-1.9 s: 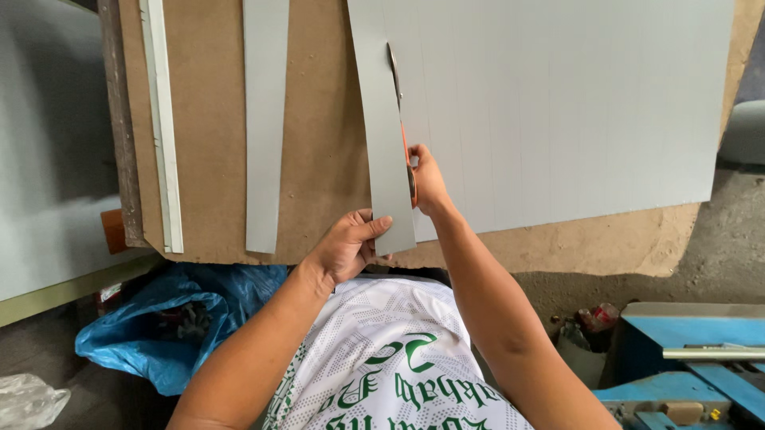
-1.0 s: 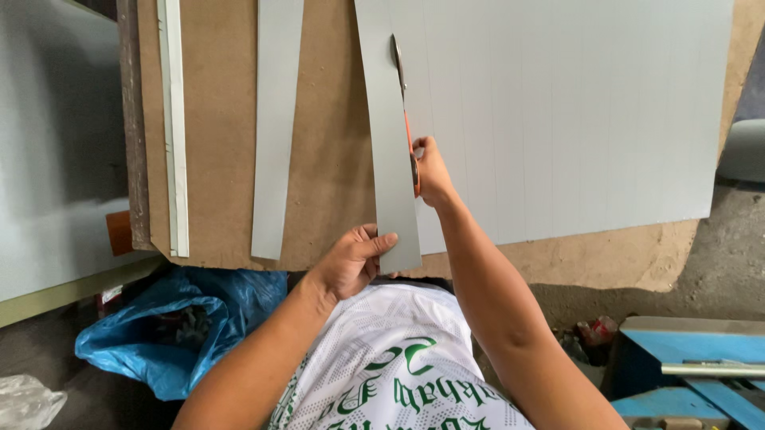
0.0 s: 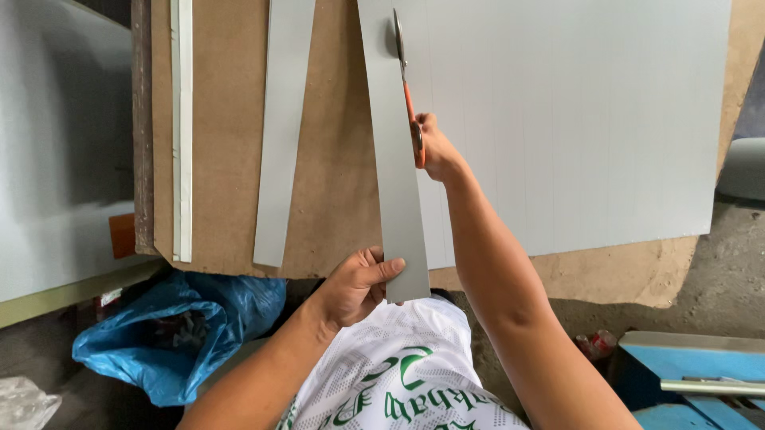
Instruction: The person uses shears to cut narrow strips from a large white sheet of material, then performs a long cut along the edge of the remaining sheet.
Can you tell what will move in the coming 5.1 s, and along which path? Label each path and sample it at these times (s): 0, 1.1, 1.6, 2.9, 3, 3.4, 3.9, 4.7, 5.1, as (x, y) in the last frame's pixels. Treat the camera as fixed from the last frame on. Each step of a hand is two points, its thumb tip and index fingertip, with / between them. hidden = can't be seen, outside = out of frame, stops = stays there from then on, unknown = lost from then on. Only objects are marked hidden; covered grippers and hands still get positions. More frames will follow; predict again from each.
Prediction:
orange-handled shears: (406, 90) (397, 75) (396, 53) (382, 25) (384, 65) (398, 233) (400, 238) (434, 264) (509, 273)
narrow white strip: (393, 146) (377, 142) (379, 152) (373, 187) (361, 189) (328, 195) (272, 172) (336, 173) (336, 173)
left hand: (399, 262)/(409, 269) (391, 270)/(404, 273) (398, 286)/(409, 287) (395, 299)/(406, 299) (379, 293)/(391, 287) (332, 272)/(316, 264) (310, 240)/(268, 232) (352, 249)/(325, 226) (421, 234)/(410, 227)
right hand: (407, 127)/(416, 126) (399, 111)/(402, 111) (398, 88)/(402, 88) (384, 85)/(389, 80) (389, 113)/(395, 104) (400, 275)/(412, 261) (401, 281)/(418, 265) (443, 300)/(450, 282) (495, 307)/(505, 294)

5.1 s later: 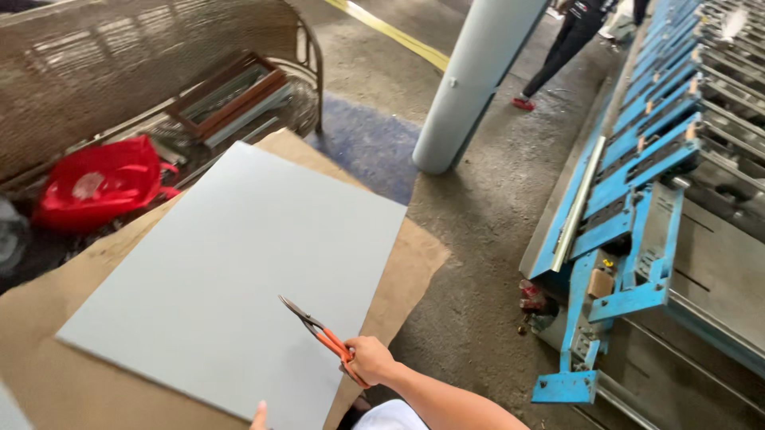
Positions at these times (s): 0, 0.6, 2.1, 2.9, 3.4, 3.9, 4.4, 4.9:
orange-handled shears: (325, 337) (337, 333) (354, 384) (317, 380) (317, 385) (316, 384) (310, 377) (309, 374)
large white sheet: (245, 284) (221, 302) (317, 249) (322, 252) (327, 254) stops
left hand: (265, 382)/(263, 388) (225, 406)/(212, 421) (262, 341)/(263, 348) (268, 347)/(273, 351) stops
right hand: (339, 367)/(343, 352) (354, 356)/(351, 352) (365, 417)/(372, 406) (330, 409)/(338, 410) (331, 422)/(333, 410) (330, 421)/(334, 408) (317, 411)/(329, 403) (324, 409)/(326, 397)

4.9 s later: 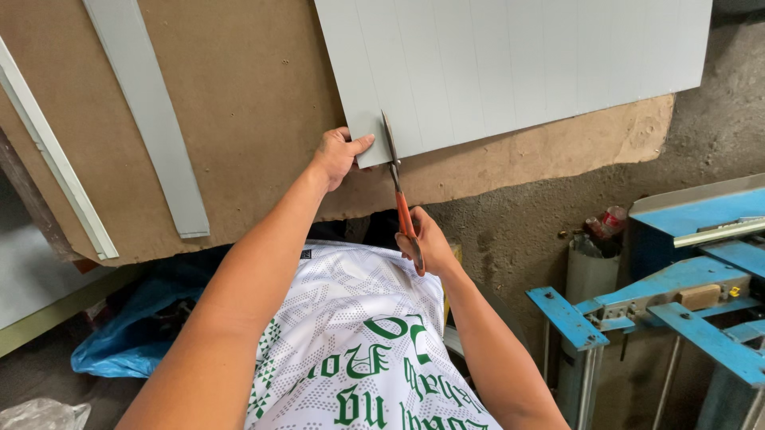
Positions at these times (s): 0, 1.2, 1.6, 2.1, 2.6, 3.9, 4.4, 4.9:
orange-handled shears: (399, 192) (390, 174) (389, 173) (389, 162) (387, 162) (382, 142) (378, 127) (377, 121)
large white sheet: (514, 62) (520, 52) (520, 49) (520, 49) (519, 44) (516, 42) (517, 43) (516, 34)
left hand: (372, 135)/(370, 141) (363, 137)/(368, 143) (364, 140)/(370, 147) (365, 143)/(373, 151) (362, 140)/(369, 147) (364, 156)/(372, 164) (364, 157)/(372, 165) (366, 164)/(377, 174)
right hand: (397, 238)/(403, 226) (387, 220)/(396, 200) (383, 214)/(401, 199) (382, 205)/(395, 186) (380, 204)/(398, 195) (377, 183)/(394, 170) (372, 177)/(387, 162) (376, 165)/(387, 154)

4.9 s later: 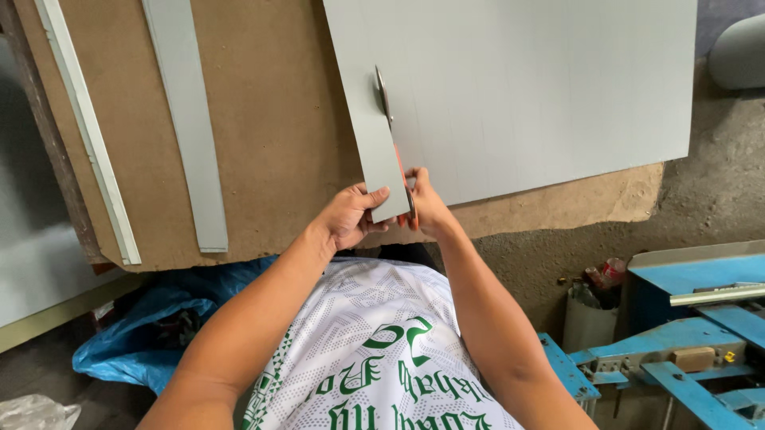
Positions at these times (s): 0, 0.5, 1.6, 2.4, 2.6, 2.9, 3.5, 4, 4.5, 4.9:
orange-handled shears: (397, 148) (393, 140) (387, 119) (386, 100) (386, 86) (387, 87) (383, 62) (384, 62) (378, 50) (366, 24)
large white sheet: (535, 91) (531, 77) (509, 22) stops
narrow white strip: (368, 113) (366, 108) (358, 105) (359, 99) (360, 96) (359, 94) (358, 98) (354, 96) (350, 96) (350, 91)
left hand: (386, 187)/(395, 197) (379, 181)/(387, 189) (377, 195)/(384, 202) (378, 199)/(386, 206) (381, 198)/(386, 206) (379, 198)/(386, 204) (383, 206)/(390, 218) (379, 217)/(388, 226) (374, 220)/(382, 230) (378, 233)/(388, 242)
right hand: (393, 188)/(403, 179) (386, 179)/(395, 170) (388, 151)/(397, 145) (386, 135)/(398, 127) (387, 118)/(399, 111) (381, 123)/(393, 118) (382, 102)/(397, 94) (391, 93)/(396, 94) (380, 88)/(386, 80) (371, 65)/(385, 60)

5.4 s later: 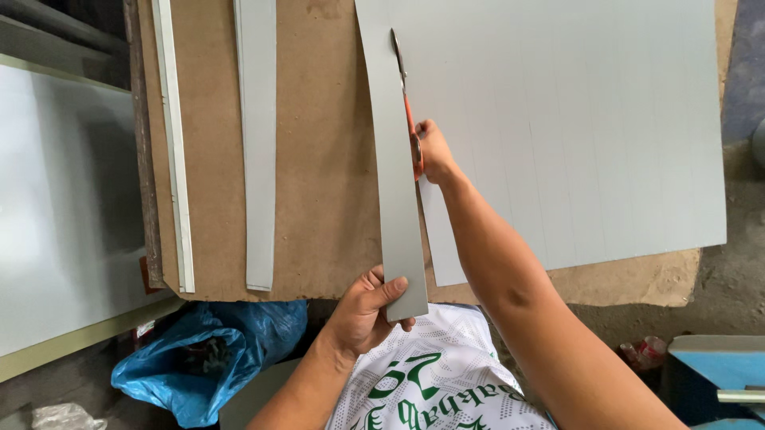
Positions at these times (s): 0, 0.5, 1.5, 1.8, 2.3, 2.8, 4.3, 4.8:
orange-handled shears: (408, 105) (402, 81) (396, 74) (393, 68) (399, 98) (403, 237) (395, 245) (404, 255)
narrow white strip: (396, 155) (350, 181) (321, 223) (335, 248) (280, 383) (306, 253) (213, 250) (250, 224)
left hand: (403, 279)/(408, 286) (403, 294)/(410, 302) (394, 306)/(401, 317) (399, 312)/(404, 322) (362, 314)/(374, 303) (340, 293)/(311, 281) (293, 265)/(260, 259) (316, 271)/(292, 252)
right hand: (406, 139)/(413, 133) (395, 115)/(410, 109) (399, 103)/(405, 100) (391, 102)/(404, 99) (396, 135)/(402, 140) (407, 277)/(423, 263) (403, 287)/(418, 268) (409, 286)/(420, 278)

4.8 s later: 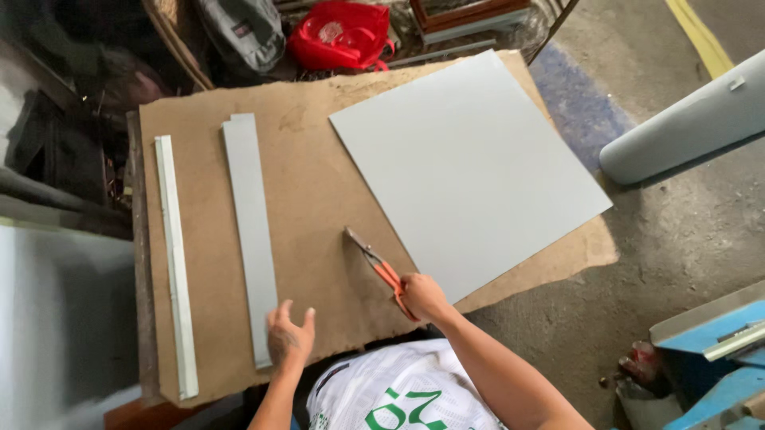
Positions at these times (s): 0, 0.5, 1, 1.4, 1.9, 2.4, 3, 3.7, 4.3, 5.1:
orange-handled shears: (382, 270) (437, 258) (439, 255) (450, 258) (455, 269) (429, 296) (411, 298) (403, 286) (403, 289) (399, 273)
large white sheet: (469, 170) (469, 170) (424, 172) (430, 167) (432, 143) (429, 139) (447, 184) (454, 196) stops
left hand: (313, 313)/(287, 303) (401, 268)/(397, 277) (389, 266)/(379, 274) (375, 246)/(375, 248) (382, 240)/(378, 242) (382, 242)/(381, 247) (373, 235)/(373, 241) stops
right hand: (396, 294)/(403, 287) (443, 292)/(453, 274) (445, 287)/(458, 281) (451, 293)/(460, 278) (455, 304)/(462, 294) (426, 331)/(430, 323) (416, 330)/(418, 334) (402, 312)/(407, 314) (406, 325)/(408, 317) (402, 307)/(406, 302)

